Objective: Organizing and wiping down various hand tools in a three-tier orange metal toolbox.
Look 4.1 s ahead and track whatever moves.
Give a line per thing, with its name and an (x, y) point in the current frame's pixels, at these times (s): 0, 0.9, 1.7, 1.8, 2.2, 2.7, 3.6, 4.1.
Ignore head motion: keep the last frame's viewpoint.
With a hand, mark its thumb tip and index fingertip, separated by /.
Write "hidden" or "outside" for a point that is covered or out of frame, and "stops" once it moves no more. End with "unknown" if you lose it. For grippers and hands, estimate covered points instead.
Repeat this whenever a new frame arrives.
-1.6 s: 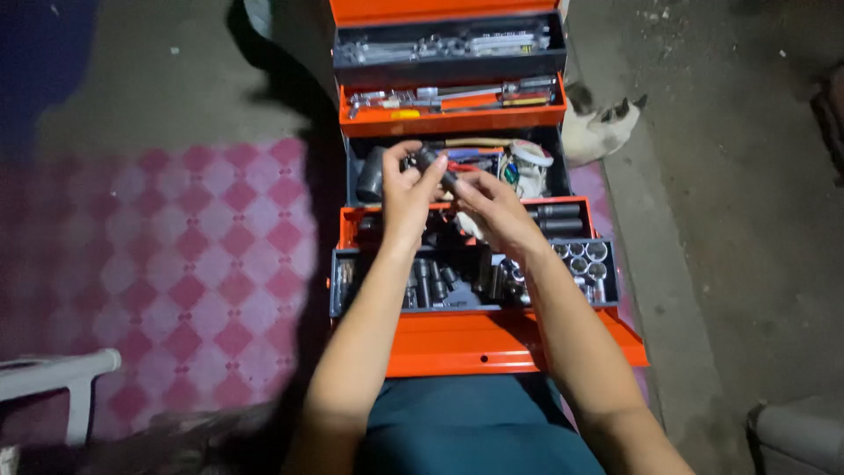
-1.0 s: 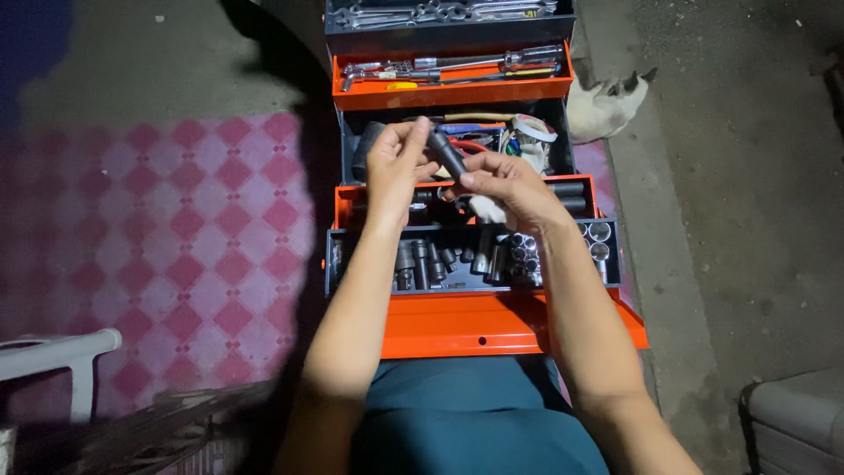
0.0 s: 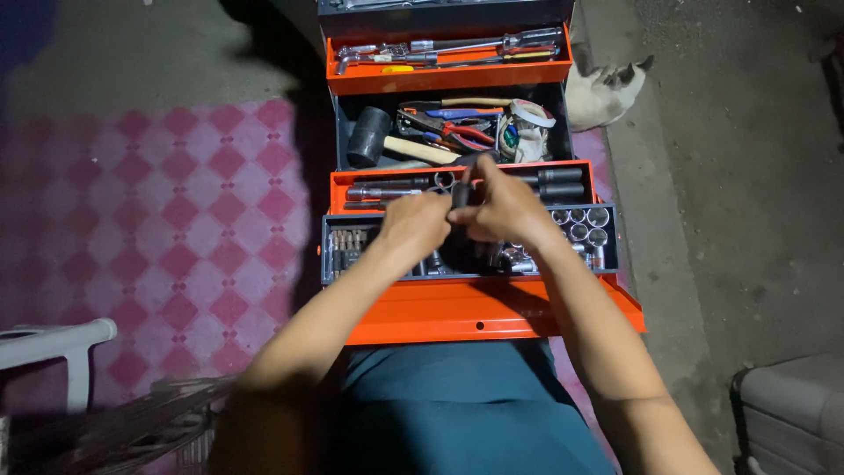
black deep socket: (462, 201) (432, 237) (430, 238) (432, 238) (468, 200) (473, 201) (490, 182) (490, 180)
small white rag: hidden hidden hidden hidden (486, 235) (491, 230) (507, 210) (507, 207)
left hand: (444, 221)/(441, 213) (413, 250)/(417, 230) (413, 266)/(413, 230) (421, 272)/(419, 231) (419, 270)/(417, 227) (439, 268)/(417, 233) (448, 264)/(429, 232) (449, 262)/(428, 226)
right hand: (451, 220)/(471, 182) (428, 234)/(435, 213) (428, 234)/(437, 213) (430, 236)/(437, 214) (471, 202)/(468, 191) (481, 199)/(475, 187) (501, 179)/(492, 162) (497, 175)/(490, 158)

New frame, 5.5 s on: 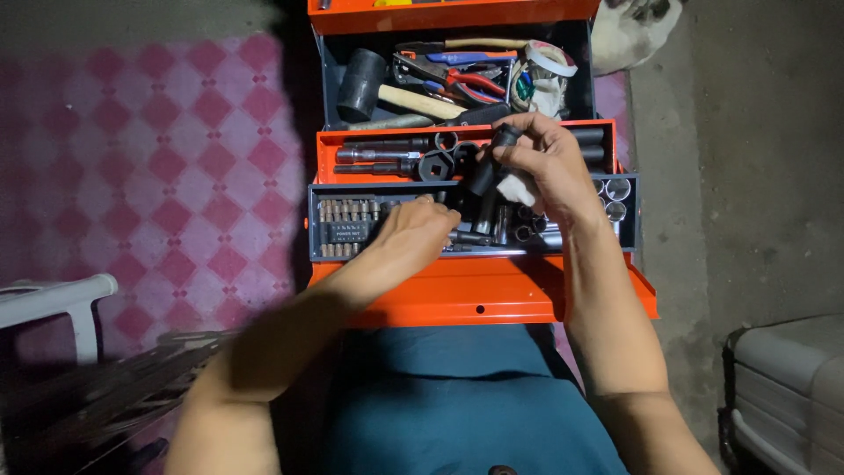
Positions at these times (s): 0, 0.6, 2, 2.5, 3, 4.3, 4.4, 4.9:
black deep socket: (492, 158) (443, 201) hidden hidden (425, 226) stops
left hand: (444, 237)/(451, 227) (426, 235)/(429, 201) (429, 215)/(421, 187) (427, 209)/(425, 191) (407, 193)/(412, 175) (453, 96)/(445, 89) (446, 67)/(438, 61) (427, 55)/(423, 52)
right hand: (500, 151)/(500, 125) (438, 197)/(457, 172) (435, 212)/(444, 188) (439, 207)/(447, 189) (474, 190)/(482, 183) (506, 82)/(513, 90) (511, 65)/(524, 72) (528, 63)/(524, 55)

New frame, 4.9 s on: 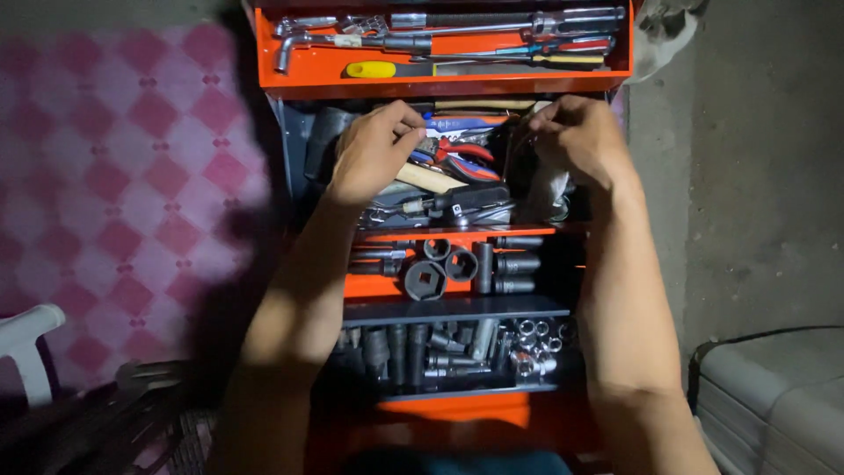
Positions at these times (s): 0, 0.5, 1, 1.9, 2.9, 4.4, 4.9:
red-handled long-nose pliers: (448, 149) (448, 149) (448, 149) (446, 156) (433, 134) (380, 103) (431, 129)
left hand: (423, 131)/(418, 124) (419, 119)/(414, 111) (420, 117)/(415, 110) (405, 159)/(417, 143) (414, 97)/(378, 48) (387, 70)/(395, 76) (415, 100)/(440, 105)
right hand: (540, 135)/(537, 125) (517, 154)/(516, 145) (501, 212)/(507, 190) (456, 205)/(482, 139) (443, 190)/(456, 159) (479, 172)/(456, 125) (426, 123)/(429, 98)

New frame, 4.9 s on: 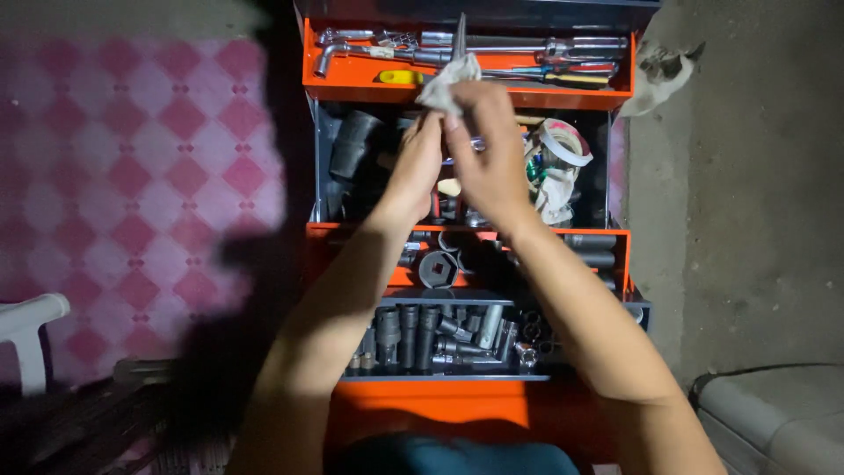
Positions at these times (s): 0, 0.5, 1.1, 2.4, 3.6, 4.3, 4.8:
small white rag: (450, 84) (495, 104) (482, 107) hidden hidden hidden hidden
red-handled long-nose pliers: (451, 127) (461, 143) (474, 203) (492, 154) (492, 163) (484, 153) (495, 138)
left hand: (436, 101)/(458, 108) (451, 133)/(472, 135) (472, 156)/(473, 157) (492, 129)/(492, 134) (430, 125)/(431, 115) (413, 133)/(397, 122) (408, 125)/(408, 107)
right hand: (450, 119)/(453, 97) (508, 99)/(511, 94) (509, 72)/(482, 89) (497, 191)/(479, 215) (495, 189)/(508, 152) (491, 168)/(501, 136) (512, 155)/(524, 128)

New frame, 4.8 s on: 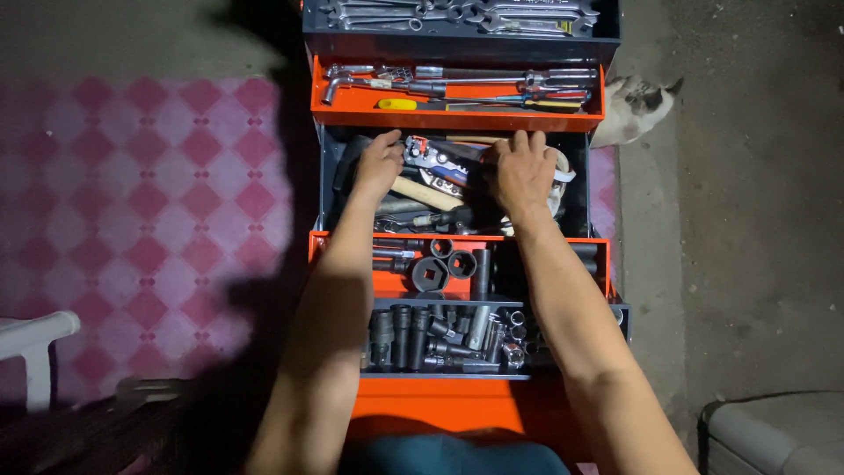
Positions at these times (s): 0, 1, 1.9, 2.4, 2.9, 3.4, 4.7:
left hand: (399, 148)/(399, 132) (389, 148)/(383, 128) (377, 181)/(345, 140) (372, 183)/(342, 142) (379, 188)/(345, 144) (369, 187)/(353, 161) (374, 180)/(351, 128)
right hand: (492, 171)/(501, 146) (502, 170)/(504, 147) (416, 183)/(421, 175) (419, 190)/(421, 188) (414, 193)/(419, 183) (416, 213)/(409, 196) (413, 198)/(414, 192)

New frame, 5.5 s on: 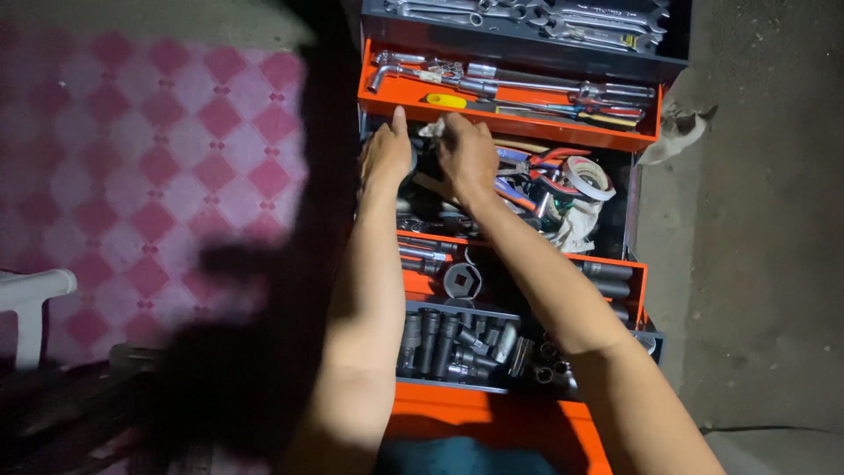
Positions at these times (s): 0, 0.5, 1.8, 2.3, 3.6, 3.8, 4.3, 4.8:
small white rag: (434, 129) hidden (441, 176) (461, 180) (461, 177) (461, 180) hidden hidden
black rubber mallet with wooden handle: (413, 174) (458, 195) (422, 184) (424, 187) (423, 196) (422, 201) (428, 181) (431, 181)
left hand: (399, 111)/(392, 127) (402, 103)/(382, 121) (415, 131)/(400, 125) (415, 175)/(395, 136) (393, 178)/(386, 143) (394, 181)/(381, 154) (414, 168)/(414, 166) (422, 166)/(419, 158)
right hand: (441, 144)/(443, 123) (399, 169)/(398, 143) (441, 190)/(445, 185) (467, 207)/(475, 203) (463, 209)/(471, 201) (455, 215)/(460, 202) (459, 192)/(458, 176) (447, 200)/(442, 202)

